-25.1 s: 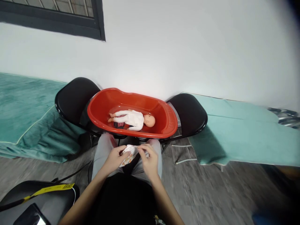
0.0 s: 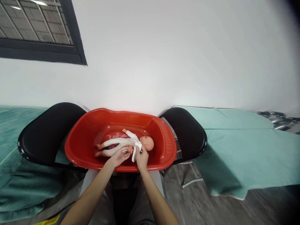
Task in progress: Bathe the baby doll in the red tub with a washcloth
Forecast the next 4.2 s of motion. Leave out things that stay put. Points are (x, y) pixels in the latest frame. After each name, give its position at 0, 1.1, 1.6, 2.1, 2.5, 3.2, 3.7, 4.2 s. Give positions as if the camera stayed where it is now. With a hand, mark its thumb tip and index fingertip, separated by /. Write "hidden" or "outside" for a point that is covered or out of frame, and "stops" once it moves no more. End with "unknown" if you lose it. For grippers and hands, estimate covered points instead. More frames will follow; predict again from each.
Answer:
white washcloth: (136, 149) (133, 151) stops
right hand: (137, 146)/(136, 144) (133, 147)/(132, 146) (131, 150)/(130, 148) (132, 150)/(131, 147) (130, 150)/(131, 148) (131, 150)/(133, 150) stops

